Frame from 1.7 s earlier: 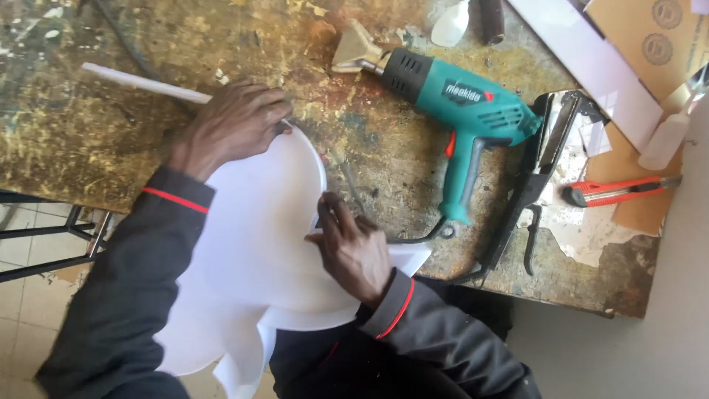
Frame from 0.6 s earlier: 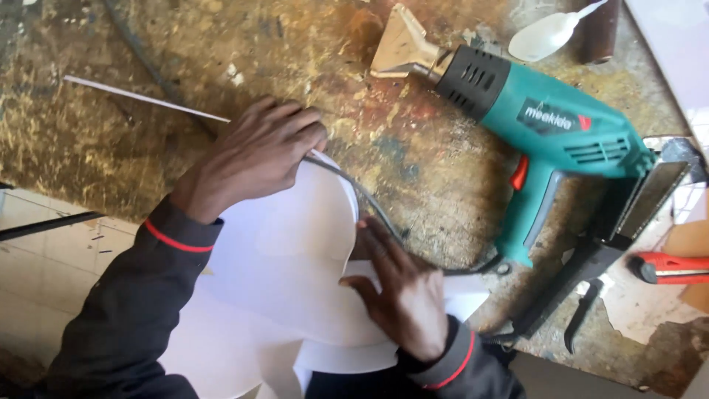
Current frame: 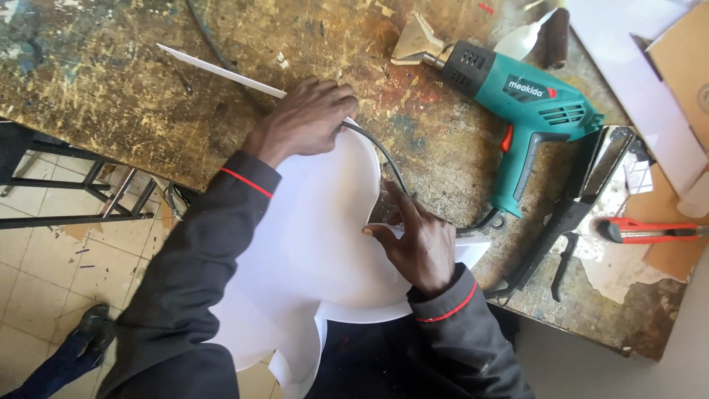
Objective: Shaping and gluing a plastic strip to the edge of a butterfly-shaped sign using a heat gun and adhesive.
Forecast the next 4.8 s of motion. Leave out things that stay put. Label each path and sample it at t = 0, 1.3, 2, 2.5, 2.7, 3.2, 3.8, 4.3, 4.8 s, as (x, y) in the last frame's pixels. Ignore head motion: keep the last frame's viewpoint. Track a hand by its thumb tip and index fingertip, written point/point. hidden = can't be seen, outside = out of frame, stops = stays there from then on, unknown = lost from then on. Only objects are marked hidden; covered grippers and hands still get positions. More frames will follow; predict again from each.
white butterfly-shaped sign: (310, 260) (308, 276) (308, 264) (325, 255) (315, 259) (318, 262) (318, 266) (322, 268) (309, 262)
white plastic strip: (277, 92) (288, 98) (294, 92) (309, 84) (300, 85) (303, 86) (296, 81) (285, 78) (266, 80)
teal heat gun with cord: (524, 102) (524, 102) (495, 107) (520, 99) (523, 106) (518, 91) (552, 64) (544, 65) (556, 63)
left hand: (335, 124)/(349, 116) (348, 124)/(359, 128) (357, 132)/(367, 121) (370, 136)/(372, 131) (361, 135)/(373, 117) (358, 134)/(374, 106) (373, 148)/(356, 126) (369, 148)/(347, 119) (348, 132)/(331, 103)
right hand: (365, 226)/(387, 182) (257, 122)/(257, 125) (193, 133)/(198, 132) outside (370, 44)/(371, 4) (387, 168)/(391, 161) (392, 97)/(400, 94) (291, 50)/(270, 27) outside

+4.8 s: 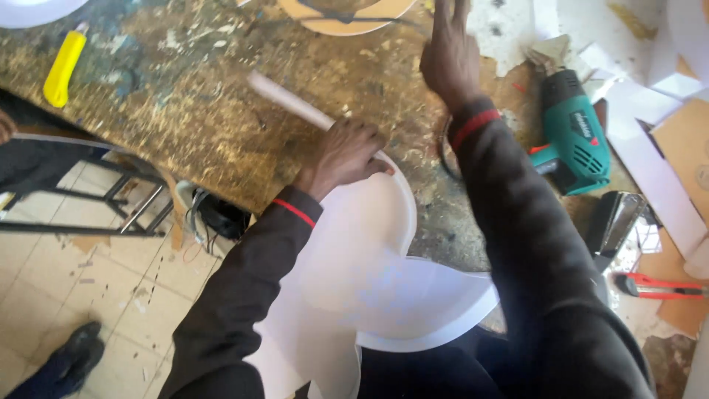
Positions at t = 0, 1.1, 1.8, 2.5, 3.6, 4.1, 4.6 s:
white butterfly-shaped sign: (343, 288) (364, 253) (390, 221) (369, 247) (344, 261) (339, 261) (344, 266)
white plastic strip: (327, 122) (371, 107) (370, 115) (369, 115) (354, 118) (353, 118) (359, 115)
small white glue bottle: (596, 89) (596, 89) (596, 89) hidden (630, 82) (476, 178) (435, 168)
left hand: (392, 172)/(379, 147) (396, 144)/(417, 140) (390, 143)/(396, 149) (383, 150)/(401, 143) (391, 142)/(410, 133) (394, 146)/(406, 137) (385, 148)/(413, 140)
right hand: (436, 46)/outside (425, 250)/(432, 207) (429, 243)/(428, 213) (427, 257)/(434, 213) (627, 77)/(642, 88) (459, 182)/(491, 165) (417, 172)/(431, 160)

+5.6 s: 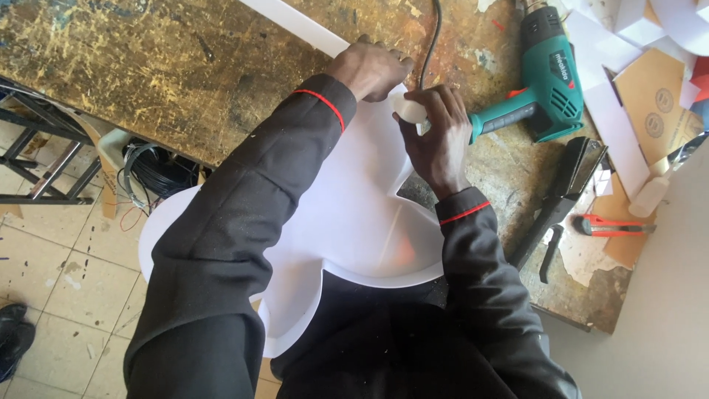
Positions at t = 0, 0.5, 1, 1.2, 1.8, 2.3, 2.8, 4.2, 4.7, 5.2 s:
white butterfly-shaped sign: (321, 222) (321, 220) (323, 220) (320, 220) (316, 214) (308, 209) (308, 214) (314, 215) (314, 214) (309, 215)
small white glue bottle: (410, 109) (408, 120) (500, 88) (478, 63) (448, 66) stops
brown spray bottle: hidden hidden hidden hidden hidden (553, 48) (553, 99) (438, 171) (469, 192) (480, 211)
left hand: (372, 82)/(410, 60) (369, 83)/(411, 57) (372, 78)/(403, 64) (373, 81)/(398, 68) (367, 81)/(392, 72) (362, 93)/(385, 70) (362, 87)/(389, 64) (369, 86)/(387, 75) (368, 84)/(390, 71) (365, 90)/(392, 64)
right hand: (395, 107)/(409, 100) (404, 126)/(404, 108) (483, 98)/(514, 85) (458, 72)/(468, 50) (583, 66)/(582, 57) (551, 59)/(555, 47) (529, 97)/(541, 87) (413, 167)/(437, 170) (463, 183)/(481, 166) (425, 216)/(413, 197)

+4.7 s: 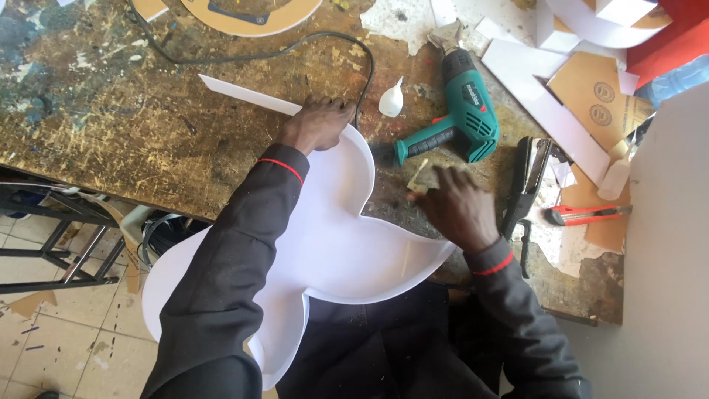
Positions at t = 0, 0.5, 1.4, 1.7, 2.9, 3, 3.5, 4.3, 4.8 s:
white butterfly-shaped sign: (301, 249) (296, 251) (285, 205) (290, 197) (293, 184) (294, 184) (298, 178) (293, 194) (294, 196)
white plastic strip: (291, 109) (291, 104) (325, 86) (322, 87) (300, 80) (301, 79) (304, 76) (297, 82) (301, 90)
brown spray bottle: (430, 203) (440, 218) stops
left hand: (331, 129)/(348, 115) (328, 134)/(348, 110) (333, 127)/(358, 124) (331, 130)/(354, 125) (317, 123)/(331, 124) (315, 124)/(330, 126) (319, 120)/(332, 122) (312, 125)/(325, 124) (327, 129)/(330, 126)
right hand: (418, 195)/(432, 177) (393, 231)/(379, 216) (351, 180)/(355, 156) (332, 198)/(344, 163) (333, 195)/(340, 169) (333, 195)/(343, 163) (350, 176)/(371, 140) (350, 165)/(370, 129) (362, 173)/(354, 156)

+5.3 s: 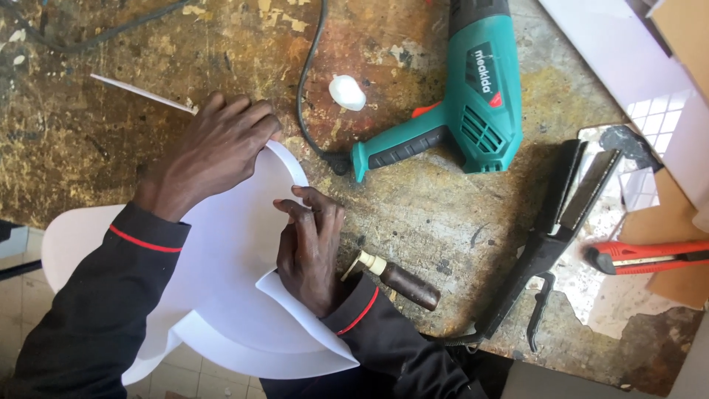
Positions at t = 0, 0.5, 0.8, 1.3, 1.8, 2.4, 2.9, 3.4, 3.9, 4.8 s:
white butterfly-shaped sign: (208, 264) (201, 275) (205, 271) (213, 274) (204, 288) (176, 270) (174, 268) (179, 255) (182, 241) (182, 240)
white plastic strip: (193, 111) (185, 117) (197, 111) (201, 110) (209, 112) (244, 124) (248, 128) (206, 100) (183, 131) (185, 127)
brown spray bottle: (407, 285) (407, 285) (393, 273) (466, 256) stops
left hand: (263, 143)/(265, 141) (254, 139)/(270, 137) (259, 141)/(273, 123) (263, 137)/(280, 116) (270, 145)/(290, 128) (307, 174)/(303, 175) (289, 176)/(315, 167) (253, 141)/(270, 138) (246, 143)/(263, 147) (246, 147)/(265, 148)
right hand: (298, 219)/(276, 206) (286, 231)/(285, 202) (349, 293)/(354, 252) (258, 291)/(261, 243) (267, 286)/(284, 262) (254, 304)/(260, 275) (307, 204)/(316, 204) (305, 206)/(313, 209) stops

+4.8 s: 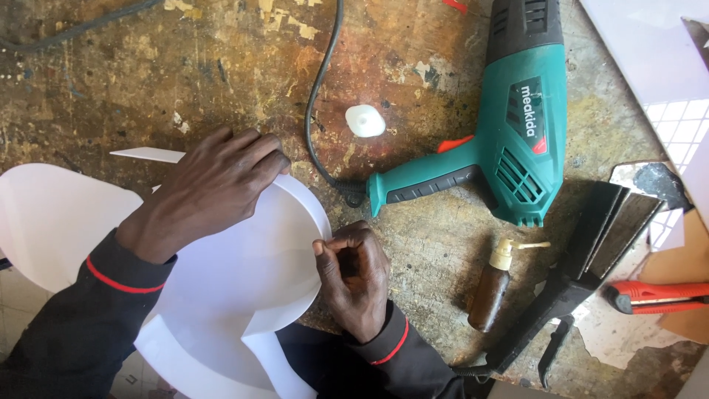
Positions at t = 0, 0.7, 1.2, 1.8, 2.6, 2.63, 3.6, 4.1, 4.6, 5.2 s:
white plastic strip: (183, 157) (180, 159) (181, 159) (193, 152) (193, 157) (194, 156) (199, 154) stops
small white glue bottle: (364, 121) (364, 121) (364, 121) (351, 135) (295, 248) (294, 248) (283, 247) (295, 263) (288, 257) (289, 258)
left hand: (251, 170)/(272, 171) (274, 177)/(283, 166) (276, 179)/(286, 162) (260, 169)/(288, 155) (276, 179)/(288, 160) (277, 179)/(287, 161) (275, 176)/(288, 167) (268, 171)/(280, 168) stops
right hand: (320, 245)/(331, 252) (307, 212)/(304, 170) (288, 225)/(299, 173) (331, 158)/(345, 126) (297, 254)/(280, 256) (296, 255)/(278, 256) (286, 261)/(263, 256) (293, 276)/(274, 273) (285, 268)/(268, 270) (281, 270)/(268, 266)

